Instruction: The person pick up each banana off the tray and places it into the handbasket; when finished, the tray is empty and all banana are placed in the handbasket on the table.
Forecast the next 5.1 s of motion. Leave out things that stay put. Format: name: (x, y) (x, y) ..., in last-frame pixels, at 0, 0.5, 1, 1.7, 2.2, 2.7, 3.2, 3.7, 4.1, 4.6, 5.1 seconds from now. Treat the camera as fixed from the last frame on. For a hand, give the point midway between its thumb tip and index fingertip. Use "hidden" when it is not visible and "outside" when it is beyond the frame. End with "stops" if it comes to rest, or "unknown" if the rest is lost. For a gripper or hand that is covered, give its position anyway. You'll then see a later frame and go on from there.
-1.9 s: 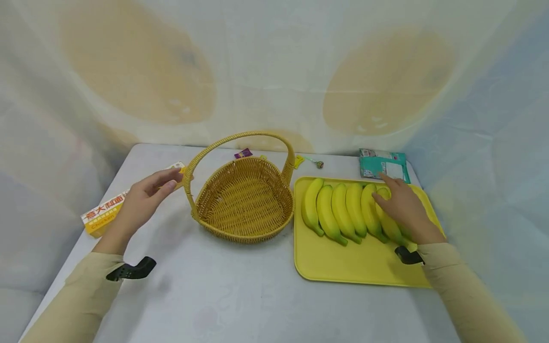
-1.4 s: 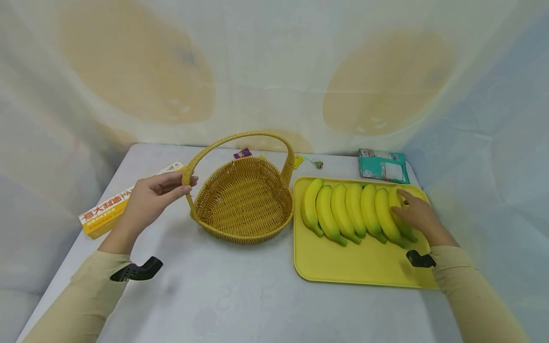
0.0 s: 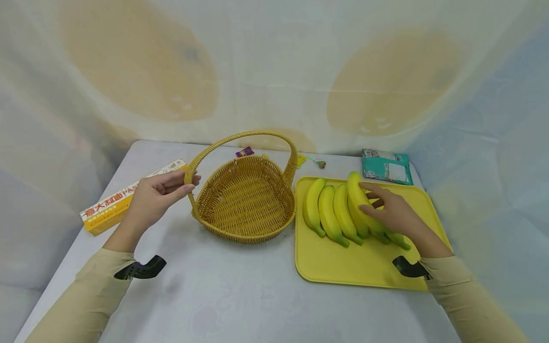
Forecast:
yellow banana: (359, 203) (315, 211) (263, 200) (232, 212) (224, 213) stops
yellow banana: (392, 232) (392, 232) (392, 232) (392, 232) (392, 232) (392, 232) (392, 232) (387, 214) (387, 215) (359, 209) (301, 211)
right hand: (360, 195) (313, 200) (255, 186) (225, 201) (225, 203) (237, 199) (307, 205) (382, 207) (387, 209) (362, 206) (302, 205)

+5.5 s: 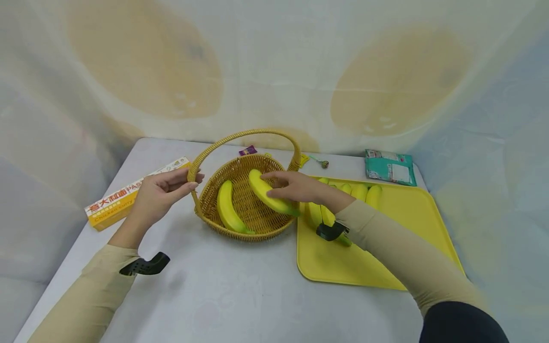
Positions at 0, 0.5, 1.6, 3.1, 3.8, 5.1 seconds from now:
yellow banana: (269, 197) (248, 198) (243, 200) stops
yellow banana: (374, 197) (374, 197) (374, 197) (372, 206) (316, 208) (258, 198)
right hand: (264, 186) (243, 190) (254, 193) (371, 203) (321, 207) (255, 192)

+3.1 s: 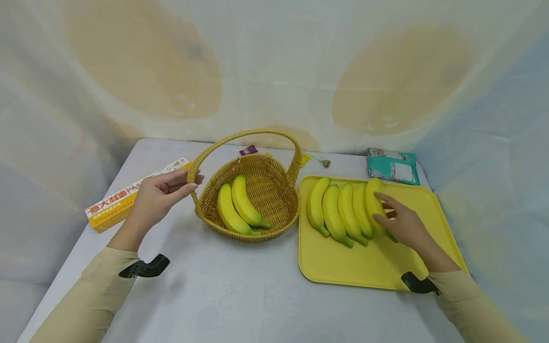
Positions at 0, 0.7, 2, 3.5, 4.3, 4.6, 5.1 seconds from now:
yellow banana: (375, 207) (317, 212) (258, 200) (253, 186) stops
yellow banana: (360, 209) (360, 209) (360, 209) (362, 209) (341, 212) (312, 212) (242, 212)
right hand: (374, 203) (322, 208) (255, 193) (361, 202) (343, 206) (312, 205) (271, 201)

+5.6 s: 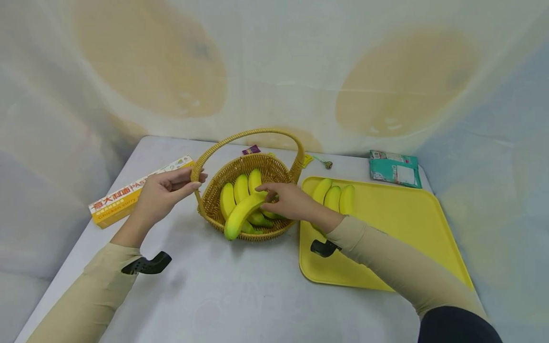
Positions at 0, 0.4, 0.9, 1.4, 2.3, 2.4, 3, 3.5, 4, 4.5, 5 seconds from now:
yellow banana: (243, 210) (241, 198) (238, 197) (228, 205) stops
yellow banana: (347, 200) (347, 200) (347, 200) (347, 200) (347, 200) (347, 200) (347, 200) (350, 214) (343, 211) (299, 207) (257, 197)
right hand: (259, 199) (248, 191) (239, 190) (227, 197) (239, 199) (245, 199) (333, 195) (348, 205) (346, 201) (297, 197) (251, 185)

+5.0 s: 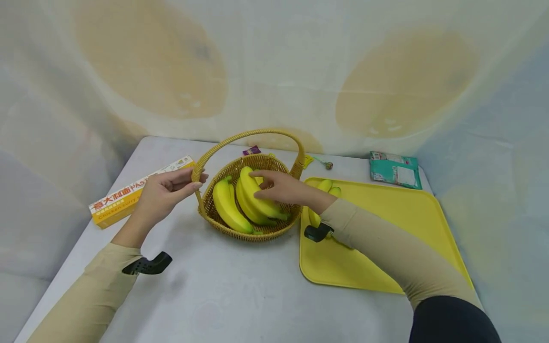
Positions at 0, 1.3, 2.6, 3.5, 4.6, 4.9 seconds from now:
yellow banana: (258, 197) (243, 200) stops
yellow banana: (335, 192) (335, 192) (324, 212) (260, 196) stops
right hand: (252, 185) (281, 194) (328, 207) (255, 185) (302, 195) (317, 202)

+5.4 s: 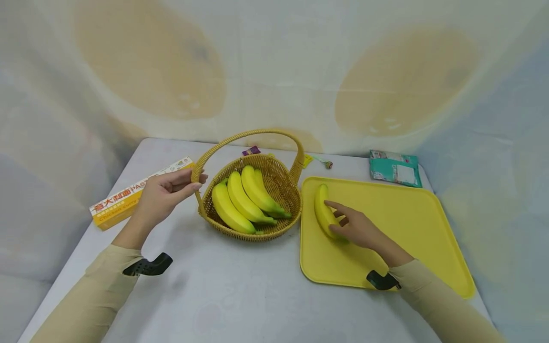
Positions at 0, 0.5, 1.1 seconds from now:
yellow banana: (325, 213) (319, 210) (274, 187)
right hand: (328, 214) (326, 209) (275, 179)

